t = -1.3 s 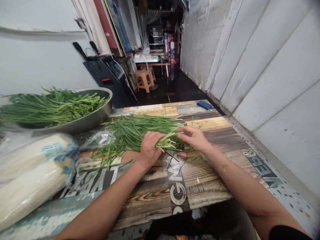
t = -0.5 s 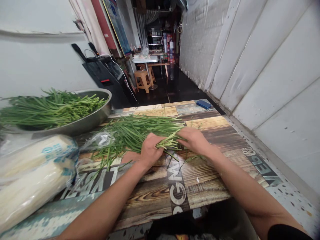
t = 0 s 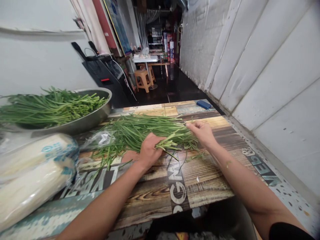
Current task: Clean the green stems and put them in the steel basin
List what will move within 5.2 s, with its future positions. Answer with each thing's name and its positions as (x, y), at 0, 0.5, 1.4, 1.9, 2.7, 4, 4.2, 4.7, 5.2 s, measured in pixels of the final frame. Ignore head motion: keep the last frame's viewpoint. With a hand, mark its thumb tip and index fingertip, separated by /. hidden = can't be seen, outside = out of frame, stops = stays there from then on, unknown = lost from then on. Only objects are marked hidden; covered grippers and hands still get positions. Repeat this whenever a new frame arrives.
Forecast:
left hand: (163, 143)/(168, 140) (166, 146)/(171, 139) (164, 146)/(170, 138) (166, 145)/(172, 139) (154, 141)/(155, 128) (165, 147)/(169, 142) (165, 147)/(169, 142) (164, 147)/(167, 142) (156, 142)/(160, 135)
right hand: (185, 124)/(192, 131) (180, 132)/(180, 135) (187, 127)/(194, 138) (177, 136)/(185, 144) (175, 148)/(180, 149) (175, 140)/(177, 143) (176, 138)/(175, 139) (179, 130)/(183, 138) (177, 154)/(177, 154)

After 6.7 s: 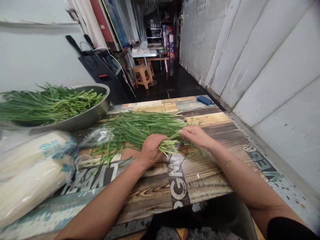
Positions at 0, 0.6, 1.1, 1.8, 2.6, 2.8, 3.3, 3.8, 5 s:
bunch of green stems: (157, 141) (156, 138) (157, 140) (157, 140) (158, 139) (158, 141) (149, 135) (156, 140) (158, 140)
left hand: (164, 144)/(167, 139) (161, 141)/(162, 133) (163, 141)/(169, 138) (164, 141)/(167, 140) (164, 139)/(165, 141) (164, 141)/(166, 141) (156, 135)/(154, 129) (161, 141)/(162, 133) (165, 141)/(169, 136)
right hand: (178, 132)/(185, 140) (184, 128)/(182, 129) (180, 129)/(179, 130) (176, 136)/(176, 137) (180, 129)/(183, 131) (179, 130)/(181, 135) (188, 131)/(187, 132) (191, 128)/(187, 128) (177, 135)/(176, 139)

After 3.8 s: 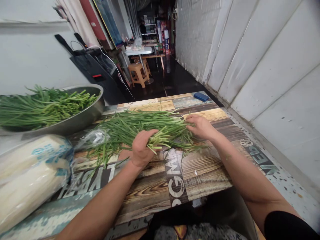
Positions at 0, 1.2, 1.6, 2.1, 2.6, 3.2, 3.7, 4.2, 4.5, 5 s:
bunch of green stems: (152, 139) (154, 139) (155, 138) (155, 137) (155, 137) (155, 135) (156, 141) (137, 134) (146, 141) (151, 138)
left hand: (158, 140)/(158, 132) (162, 139)/(166, 134) (161, 137)/(164, 137) (162, 137)/(163, 136) (160, 137)/(161, 140) (161, 136)/(159, 143) (164, 143)/(170, 135) (147, 129)/(152, 128) (155, 140)/(154, 132) (156, 138)/(157, 129)
right hand: (188, 126)/(184, 125) (173, 133)/(173, 137) (181, 121)/(193, 129) (174, 129)/(180, 135) (176, 131)/(180, 136) (179, 119)/(182, 128) (171, 133)/(173, 135) (187, 130)/(187, 131) (188, 129)/(186, 129) (185, 129)/(187, 131)

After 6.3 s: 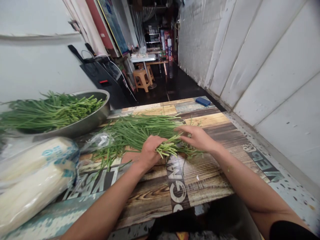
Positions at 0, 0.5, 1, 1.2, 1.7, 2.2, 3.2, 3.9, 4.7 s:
bunch of green stems: (158, 145) (159, 144) (157, 145) (158, 145) (157, 143) (159, 142) (158, 141) (157, 140) (155, 138)
left hand: (168, 146)/(169, 144) (166, 145)/(168, 144) (166, 145)/(167, 144) (165, 144)/(166, 144) (160, 142)/(162, 136) (165, 143)/(169, 138) (165, 143)/(162, 149) (164, 141)/(164, 147) (161, 139)/(163, 136)
right hand: (180, 137)/(174, 131) (181, 133)/(176, 129) (182, 124)/(187, 130) (187, 120)/(193, 126) (185, 136)/(188, 138) (179, 138)/(177, 140) (174, 140)/(175, 141) (182, 124)/(189, 131) (182, 134)/(182, 137)

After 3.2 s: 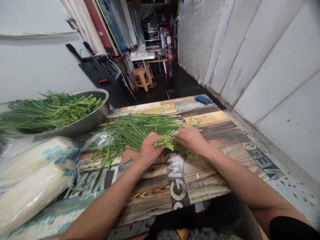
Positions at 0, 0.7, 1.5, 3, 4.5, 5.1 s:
bunch of green stems: (158, 140) (157, 139) (155, 137) (152, 140) (157, 139) (147, 133)
left hand: (165, 141)/(162, 148) (164, 140)/(164, 145) (161, 138)/(163, 134) (159, 139)/(161, 132) (165, 142)/(162, 146) (158, 135)/(157, 138)
right hand: (174, 139)/(175, 140) (182, 122)/(189, 129) (182, 132)/(182, 135) (181, 133)/(183, 136) (175, 140)/(179, 139) (178, 130)/(187, 139)

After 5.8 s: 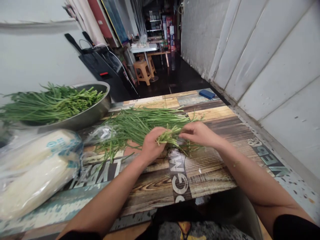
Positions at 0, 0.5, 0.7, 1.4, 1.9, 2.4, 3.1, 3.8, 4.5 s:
bunch of green stems: (161, 137) (160, 133) (159, 132) (158, 133) (158, 133) (144, 126) (160, 132) stops
left hand: (168, 137)/(171, 136) (171, 136)/(169, 138) (171, 135)/(167, 140) (168, 136)/(165, 138) (167, 135)/(165, 135) (158, 125)/(155, 125) (168, 134)/(167, 136) (168, 133)/(166, 133) (170, 135)/(168, 135)
right hand: (180, 135)/(184, 139) (175, 135)/(176, 136) (179, 131)/(182, 134) (178, 135)/(175, 132) (186, 114)/(195, 123) (185, 133)/(186, 135) (175, 132)/(174, 128) (178, 127)/(181, 131) (175, 131)/(176, 136)

